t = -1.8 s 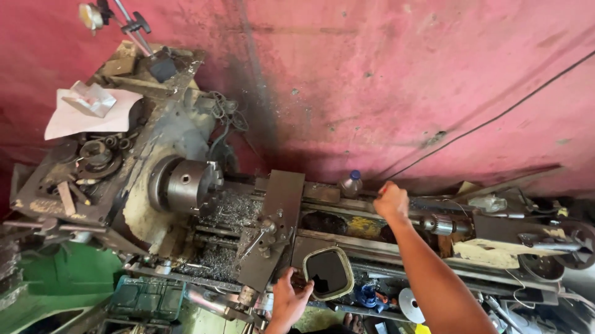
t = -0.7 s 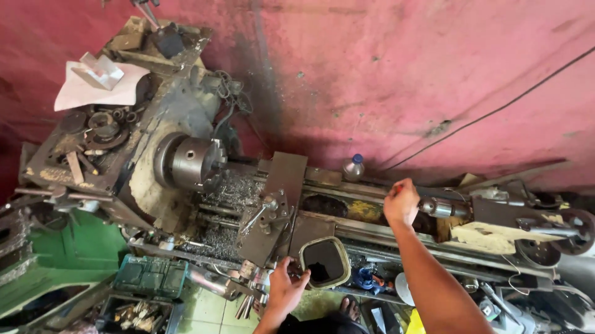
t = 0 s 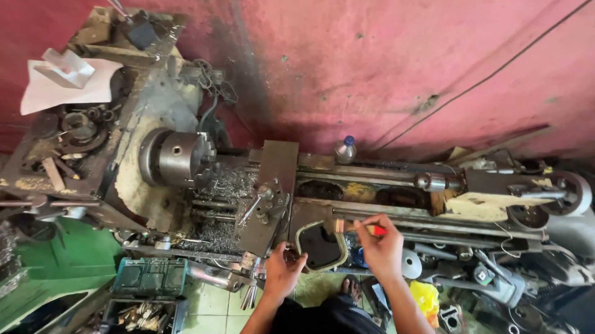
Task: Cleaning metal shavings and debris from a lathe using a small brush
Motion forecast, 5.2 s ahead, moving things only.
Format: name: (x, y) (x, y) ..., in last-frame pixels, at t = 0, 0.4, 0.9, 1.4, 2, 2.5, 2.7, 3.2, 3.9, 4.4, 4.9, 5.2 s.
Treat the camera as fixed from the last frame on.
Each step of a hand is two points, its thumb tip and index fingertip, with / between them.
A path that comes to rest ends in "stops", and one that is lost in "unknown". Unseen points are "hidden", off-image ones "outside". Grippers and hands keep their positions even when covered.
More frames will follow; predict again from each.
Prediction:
small red-handled paintbrush: (358, 227) (346, 232) (336, 234) (362, 238) (383, 218) (335, 195) (342, 192) (326, 191) (332, 180) (330, 179) (329, 184) (337, 173)
square plastic container of dark oil: (321, 245) (324, 243) (322, 242) (324, 242) (323, 245) (323, 251) (323, 253) (320, 257) (315, 256) (314, 253) (316, 254) (319, 258)
left hand: (307, 257)/(298, 252) (312, 253)/(305, 250) (309, 251)/(302, 250) (309, 252)/(303, 250) (308, 256)/(302, 252) (310, 261)/(301, 257) (309, 263)/(300, 256) (307, 266)/(293, 257) (303, 265)/(284, 254) (302, 263)/(283, 252) (304, 265)/(289, 255) (306, 268)/(294, 259)
right hand: (356, 224)/(362, 225) (342, 228)/(351, 233) (333, 231)/(340, 236) (367, 233)/(365, 232) (394, 216)/(403, 223) (334, 191)/(341, 192) (338, 195)/(338, 193) (321, 198)/(322, 196) (336, 187)/(331, 183) (335, 191)/(327, 184) (326, 194)/(326, 191) (329, 177)/(334, 176)

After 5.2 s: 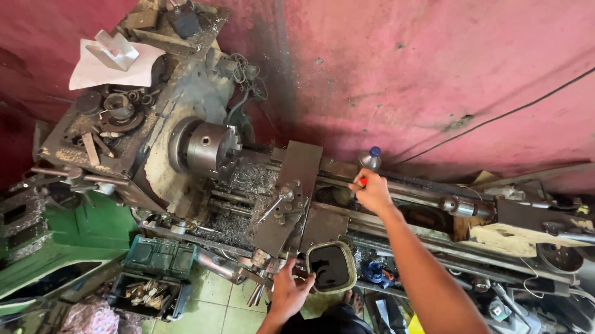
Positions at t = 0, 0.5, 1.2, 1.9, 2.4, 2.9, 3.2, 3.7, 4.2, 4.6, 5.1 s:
small red-handled paintbrush: (359, 184) (387, 197) (392, 217) (412, 219) (419, 233) (393, 233) (383, 226) (418, 226) (381, 227) (384, 224) (422, 233)
square plastic container of dark oil: (330, 267) (332, 263) (344, 263) (346, 261) (351, 264) (351, 261) (348, 260) (335, 261) (325, 269) (329, 268) (331, 267)
left hand: (316, 275)/(305, 264) (317, 273)/(307, 261) (328, 270)/(321, 264) (330, 270)/(325, 259) (336, 271)/(322, 252) (337, 268)/(322, 251) (333, 269)/(324, 254) (318, 271)/(314, 259) (311, 276)/(304, 267) (314, 275)/(308, 263) (317, 274)/(305, 257)
right hand: (350, 186)/(356, 186) (387, 210)/(383, 197) (387, 223)/(386, 221) (403, 217)/(406, 218) (420, 233)/(423, 233) (391, 244)/(390, 239) (383, 227)/(388, 225) (415, 229)/(414, 224) (376, 221)/(383, 225) (383, 219)/(392, 228) (419, 225)/(423, 236)

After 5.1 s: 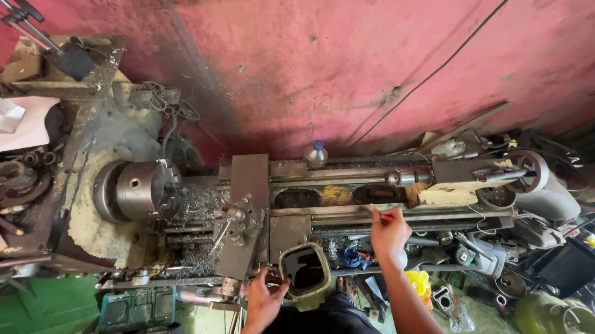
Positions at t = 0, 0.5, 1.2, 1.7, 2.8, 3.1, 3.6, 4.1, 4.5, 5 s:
small red-handled paintbrush: (377, 213) (359, 212) (374, 220) (351, 222) (317, 207) (348, 208) (359, 198) (318, 205) (373, 208) (369, 208)
right hand: (372, 207)/(379, 217) (352, 209)/(363, 213) (367, 216)/(374, 217) (346, 218)/(353, 221) (314, 204)/(324, 205) (347, 207)/(353, 204) (354, 196)/(362, 195) (314, 206)/(318, 203) (374, 207)/(380, 205) (366, 204)/(373, 207)

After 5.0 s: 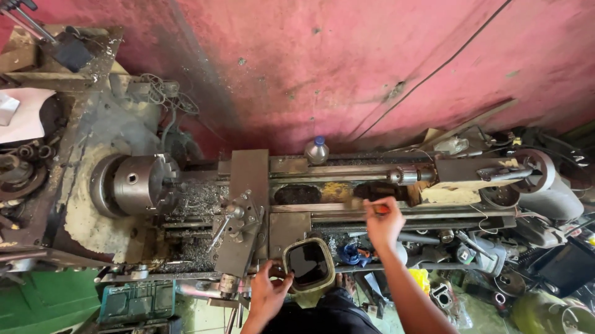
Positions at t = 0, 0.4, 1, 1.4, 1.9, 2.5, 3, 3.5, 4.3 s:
small red-handled paintbrush: (370, 206) (351, 215) (406, 214) (340, 225) (426, 228) (373, 230) (458, 233) (381, 231) (411, 218)
square plastic container of dark oil: (309, 266) (311, 266) (315, 268) (310, 272) (304, 256) (301, 254) stops
right hand: (367, 202)/(374, 205) (352, 214)/(356, 212) (403, 215)/(402, 212) (339, 225)/(348, 230) (426, 227)/(433, 233) (370, 229)/(377, 235) (457, 230)/(460, 238) (380, 234)/(386, 241) (426, 224)/(411, 223)

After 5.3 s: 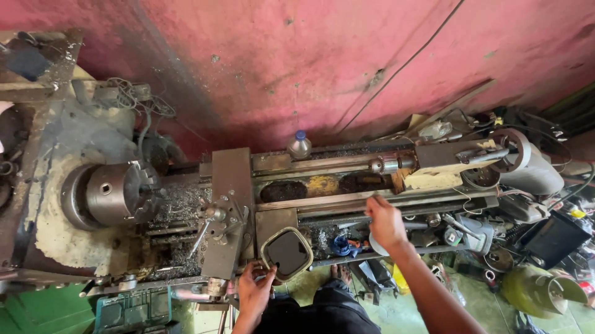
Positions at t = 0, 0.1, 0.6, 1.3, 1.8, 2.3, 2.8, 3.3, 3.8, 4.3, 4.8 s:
small red-handled paintbrush: (368, 210) (357, 213) (381, 205) (327, 198) (335, 201) (327, 198) (349, 200) (292, 215) (314, 186) (305, 196) (279, 219)
square plastic container of dark oil: (286, 253) (286, 253) (286, 253) (286, 254) (285, 255) (286, 256) (284, 256) (285, 266) (284, 274) stops
left hand: (277, 268)/(268, 267) (276, 268)/(268, 266) (276, 269)/(267, 266) (274, 269)/(268, 270) (274, 268)/(266, 268) (273, 268)/(265, 268) (272, 271)/(265, 269) (271, 279)/(266, 275) (271, 286)/(265, 286) stops
right hand: (382, 218)/(368, 214) (372, 219)/(360, 216) (388, 217)/(380, 208) (323, 198)/(327, 197) (333, 201)/(334, 196) (324, 196)/(326, 193) (349, 201)/(348, 195) (287, 214)/(291, 214) (310, 184)/(312, 184) (301, 196)/(303, 192) (275, 217)/(278, 214)

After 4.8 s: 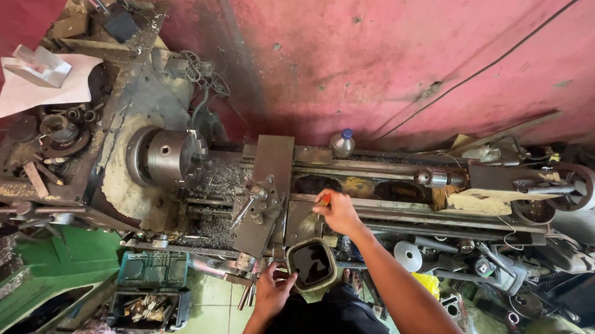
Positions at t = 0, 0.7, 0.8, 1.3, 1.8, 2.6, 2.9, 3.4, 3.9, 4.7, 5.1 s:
small red-handled paintbrush: (317, 211) (311, 210) (312, 210) (307, 207) (310, 204) (307, 196) (313, 199) (310, 201) (305, 207) (314, 198) (331, 215)
square plastic container of dark oil: (311, 265) (309, 269) (309, 269) (310, 268) (312, 271) (314, 271) (315, 273) (322, 275) (315, 275) (317, 279) (306, 280)
left hand: (297, 276)/(291, 269) (294, 279)/(278, 268) (295, 280)/(274, 267) (296, 278)/(289, 271) (298, 279)/(281, 268) (300, 279)/(280, 267) (300, 281)/(293, 273) (305, 281)/(298, 275) (300, 283)/(292, 277) (302, 285)/(292, 279) (290, 290)/(283, 282)
right hand: (313, 208)/(317, 206) (305, 209)/(309, 212) (306, 208)/(311, 209) (302, 205)/(308, 208) (308, 200)/(310, 199) (301, 195)/(305, 196) (309, 195)/(313, 196) (306, 198)/(311, 200) (300, 206)/(305, 206) (310, 194)/(314, 195) (327, 212)/(332, 213)

